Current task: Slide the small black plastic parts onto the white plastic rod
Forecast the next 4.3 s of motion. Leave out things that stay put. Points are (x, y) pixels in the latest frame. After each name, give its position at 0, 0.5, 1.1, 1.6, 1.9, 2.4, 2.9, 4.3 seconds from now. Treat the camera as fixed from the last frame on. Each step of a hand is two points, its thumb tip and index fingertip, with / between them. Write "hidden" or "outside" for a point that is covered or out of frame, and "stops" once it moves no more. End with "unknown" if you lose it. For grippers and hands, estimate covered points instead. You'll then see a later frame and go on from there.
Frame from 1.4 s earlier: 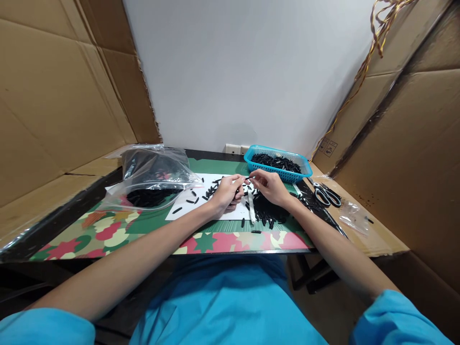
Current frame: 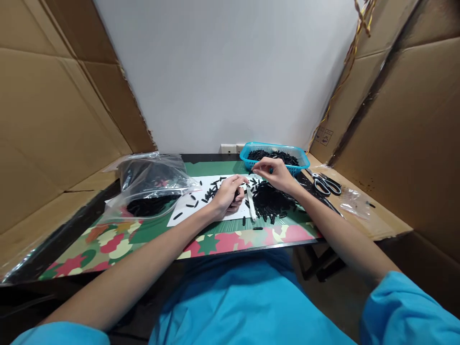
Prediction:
small black plastic part: (252, 172) (246, 175) (245, 175) (246, 175) (246, 176) (247, 175) (246, 177) (245, 179)
right hand: (251, 169)/(252, 172) (247, 174)/(247, 177) (248, 175)/(248, 177) (249, 175)/(248, 178) (249, 176)/(248, 178) (248, 176)/(248, 177) (248, 177)/(248, 179) (247, 179)/(248, 182)

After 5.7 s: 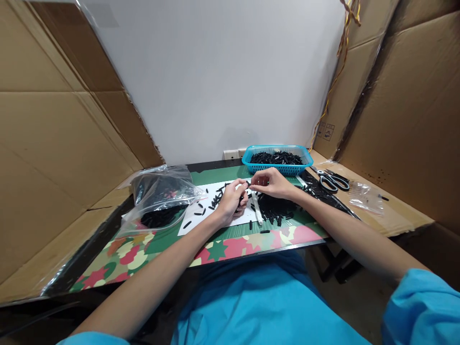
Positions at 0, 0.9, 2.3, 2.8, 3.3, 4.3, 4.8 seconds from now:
small black plastic part: (249, 185) (250, 184) (248, 181) (244, 178) (245, 179) (267, 159) (249, 172)
left hand: (253, 181)/(247, 186) (252, 181)/(248, 187) (249, 179)/(247, 185) (249, 179)/(246, 184) (248, 178)/(247, 185) (241, 178)/(243, 185) (249, 165)/(248, 177)
right hand: (248, 187)/(253, 189) (245, 190)/(257, 185) (246, 188)/(250, 184) (248, 186)/(244, 180) (248, 186)/(246, 182) (266, 164)/(266, 156) (254, 175)/(249, 175)

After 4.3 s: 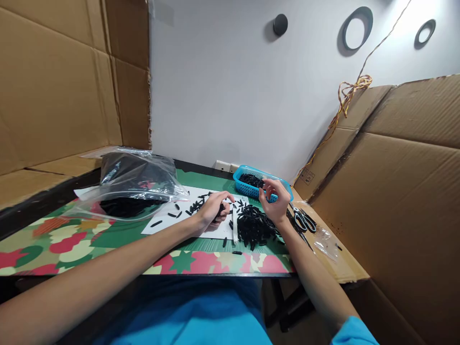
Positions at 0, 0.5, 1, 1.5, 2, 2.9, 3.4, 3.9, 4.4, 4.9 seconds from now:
small black plastic part: (262, 185) (241, 190) (234, 195) (233, 197) (240, 196) (239, 195) (274, 188) (274, 183) hidden hidden
handful of black plastic parts: (221, 208) hidden hidden hidden hidden hidden (217, 204) (221, 210) (225, 217) (222, 211)
left hand: (234, 193)/(233, 200) (244, 185)/(239, 195) (236, 194)/(231, 204) (231, 195)/(225, 207) (235, 198)/(238, 203) (236, 194)/(232, 209) (229, 193)/(224, 206) unknown
right hand: (260, 189)/(261, 182) (245, 195)/(240, 193) (237, 195)/(233, 190) (235, 200)/(232, 192) (244, 197)/(240, 191) (246, 196)/(242, 195) (270, 187)/(268, 187) (273, 183)/(272, 182) (228, 207)/(225, 206) (240, 199)/(239, 199)

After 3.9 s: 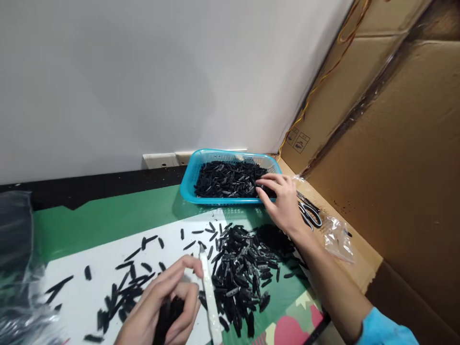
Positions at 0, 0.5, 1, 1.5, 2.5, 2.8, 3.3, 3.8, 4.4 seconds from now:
white plastic rod: (210, 299) (210, 299) (210, 299) (210, 299) (218, 314) (228, 313) (252, 252) (254, 254) (254, 257)
handful of black plastic parts: (174, 321) (188, 329) (178, 326) (180, 323) (172, 314) hidden hidden hidden hidden
right hand: (259, 187)/(256, 183) (187, 316)/(178, 321) (210, 273)/(208, 278) (210, 271)/(205, 274) (222, 268)/(208, 284) (228, 256)/(216, 270) (218, 269)/(220, 266) (218, 272)/(218, 269) (219, 274)/(218, 273)

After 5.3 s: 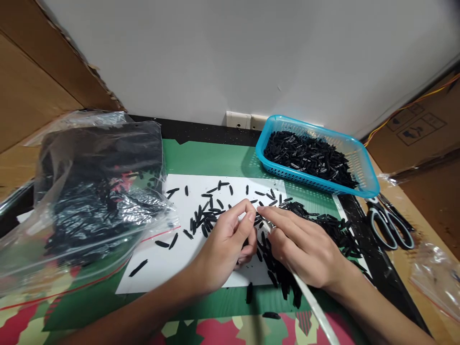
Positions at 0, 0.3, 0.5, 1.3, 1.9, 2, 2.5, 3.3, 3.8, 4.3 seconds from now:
white plastic rod: (300, 284) (315, 273) (339, 254) (329, 244) (328, 251) (328, 254) (289, 290) (270, 250) (266, 251) (266, 251)
small black plastic part: hidden hidden hidden (257, 214) (257, 214) (257, 215) hidden hidden (268, 220) (262, 218)
left hand: (259, 209)/(252, 229) (255, 206)/(246, 228) (259, 210)/(250, 230) (256, 212)/(254, 231) (256, 213)/(254, 231) (257, 214)/(254, 232) (259, 208)/(253, 229) (258, 208)/(251, 229) (262, 218)/(258, 239) (258, 209)/(254, 238)
right hand: (273, 238)/(263, 247) (281, 228)/(276, 236) (288, 220)/(288, 224) (280, 230)/(280, 230) (280, 230)/(278, 235) (278, 231)/(277, 239) (269, 237)/(268, 250) (279, 220)/(268, 226) (272, 224)/(265, 221) (274, 223)/(267, 220)

